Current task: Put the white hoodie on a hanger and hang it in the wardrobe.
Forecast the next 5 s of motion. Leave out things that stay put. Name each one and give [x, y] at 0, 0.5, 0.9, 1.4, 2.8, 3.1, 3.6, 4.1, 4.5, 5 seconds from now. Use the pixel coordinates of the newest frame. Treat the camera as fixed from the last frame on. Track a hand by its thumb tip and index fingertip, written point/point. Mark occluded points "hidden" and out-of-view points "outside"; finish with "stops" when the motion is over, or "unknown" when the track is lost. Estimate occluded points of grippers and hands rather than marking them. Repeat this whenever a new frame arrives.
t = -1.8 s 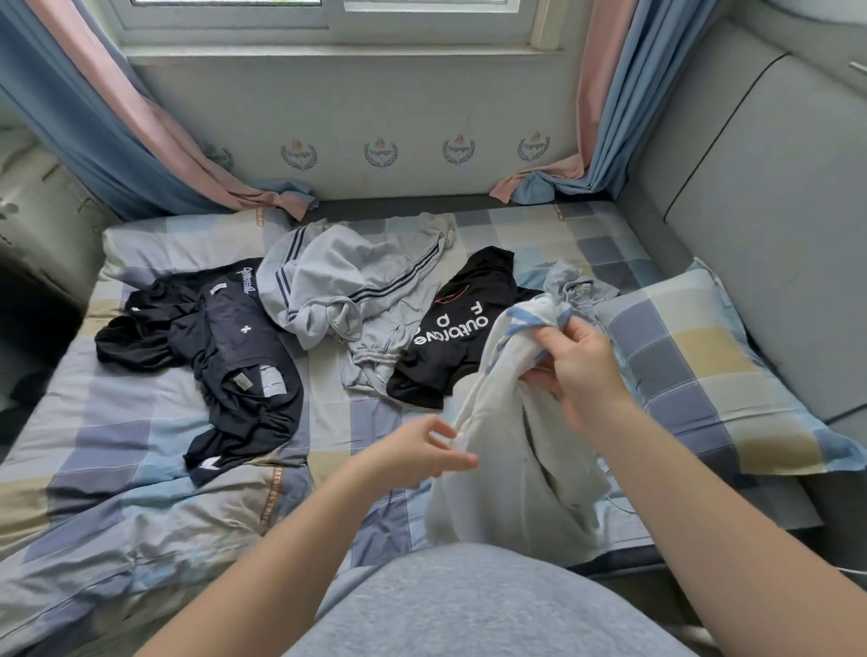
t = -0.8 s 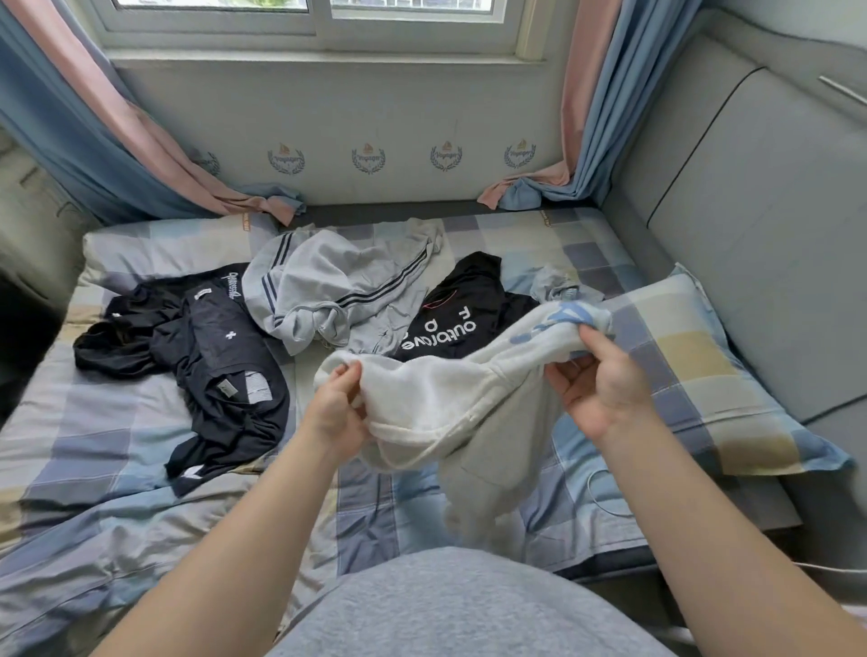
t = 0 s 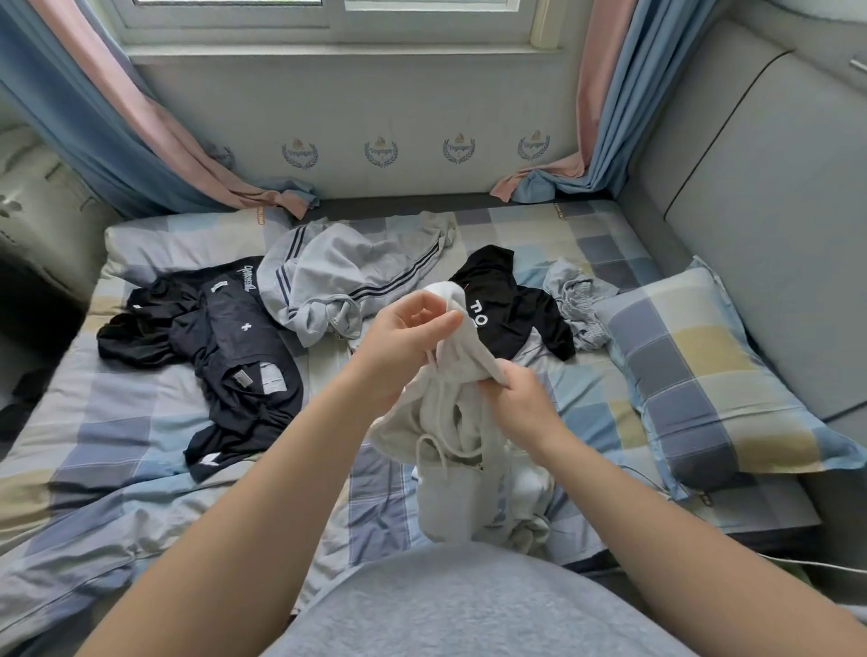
white hoodie with blue lettering: [461, 427] [489, 430] [490, 408] [446, 461] [465, 436] [472, 443] [490, 466] [434, 516] [374, 574] outside
left hand: [459, 318]/[453, 323] [430, 420]/[425, 440] [443, 420]/[447, 429] [432, 366]/[440, 374] [460, 347]/[469, 370] [412, 414]/[411, 409] [449, 431]/[470, 453] [392, 466]/[397, 501] [313, 490]/[318, 489] outside
right hand: [486, 376]/[477, 389] [554, 334]/[539, 335] [551, 321]/[526, 320] [449, 424]/[448, 380] [492, 429]/[489, 437] [556, 395]/[539, 398] [572, 449]/[542, 448] [503, 514]/[482, 512] outside/[437, 629] unknown

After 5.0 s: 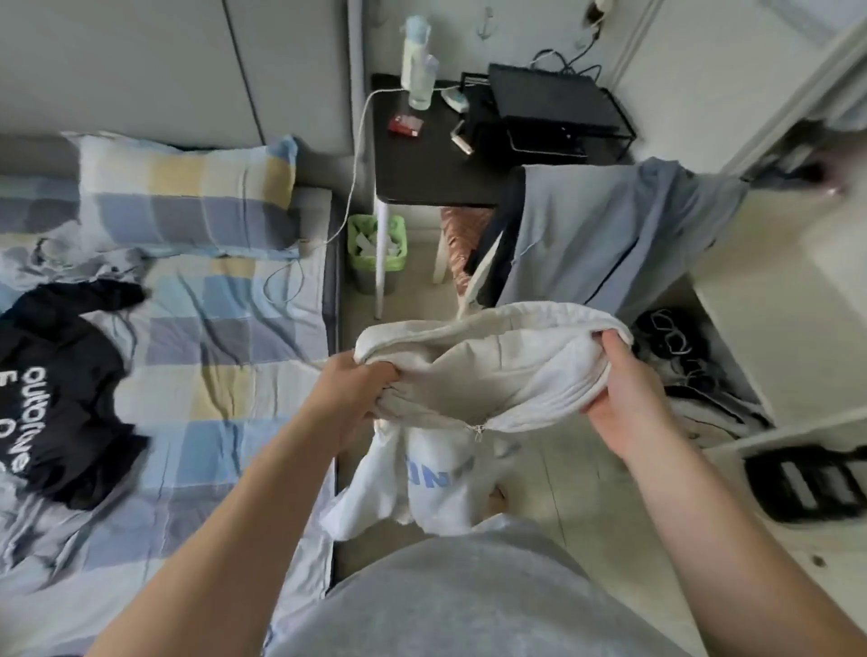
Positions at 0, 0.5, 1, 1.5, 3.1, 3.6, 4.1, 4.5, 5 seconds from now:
white hoodie with blue lettering: [467, 400] [700, 354] outside outside outside outside outside outside outside
left hand: [396, 379]/[400, 375] [656, 264]/[664, 266] outside outside outside outside unknown
right hand: [599, 326]/[583, 336] [846, 308]/[845, 317] outside outside unknown

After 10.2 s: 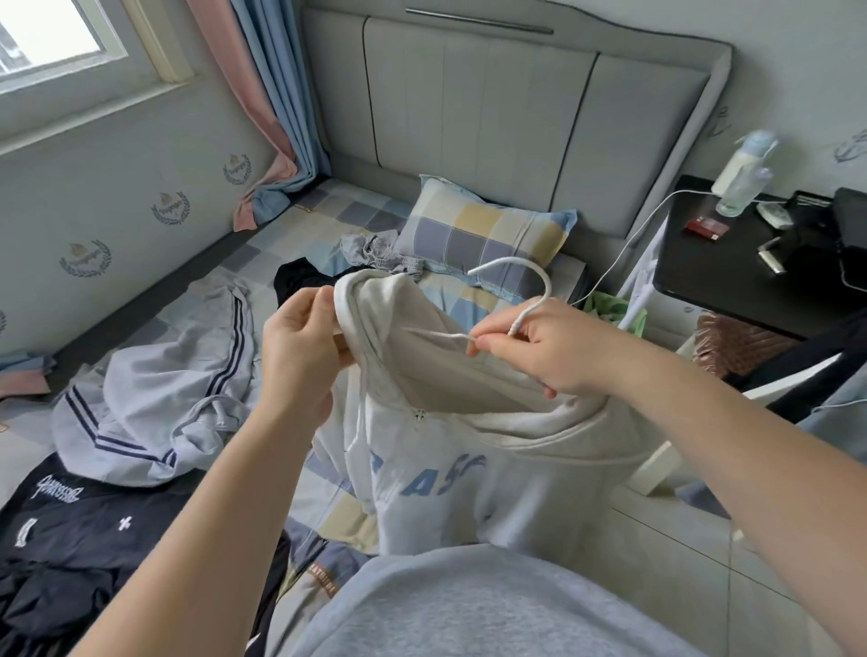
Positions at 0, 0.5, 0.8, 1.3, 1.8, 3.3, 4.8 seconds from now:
white hoodie with blue lettering: [461, 447] [459, 440] [470, 449] [447, 443] [445, 419] [437, 404] [697, 492]
white wire hanger: [494, 332] [475, 330] [487, 302] [451, 297] [442, 291] [379, 263] [822, 383]
left hand: [328, 287]/[357, 297] [337, 250]/[353, 280] [378, 296]/[395, 307] [380, 303]/[384, 326] [379, 301]/[392, 315] [327, 279]/[342, 280] [634, 341]/[598, 333]
right hand: [481, 333]/[468, 356] [457, 334]/[464, 360] [460, 298]/[460, 336] [522, 307]/[522, 290] [585, 296]/[568, 311] [593, 331]/[588, 302] outside

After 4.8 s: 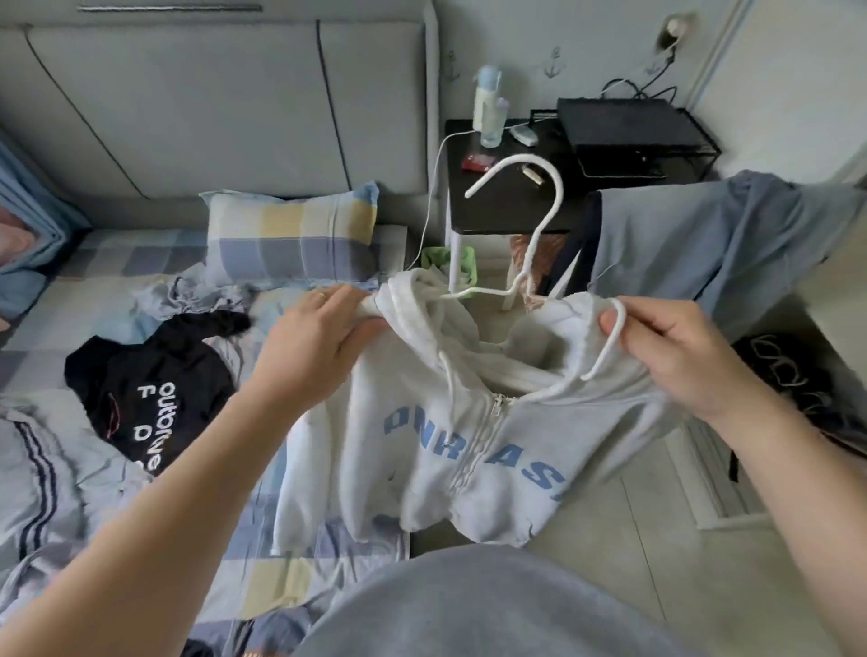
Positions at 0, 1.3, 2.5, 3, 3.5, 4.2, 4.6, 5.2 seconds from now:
white hoodie with blue lettering: [467, 420] outside outside outside outside outside outside outside
white wire hanger: [515, 287] outside outside hidden hidden outside outside outside
left hand: [375, 313]/[354, 313] outside outside outside outside outside outside outside
right hand: [604, 313]/[610, 347] outside outside outside outside outside outside outside

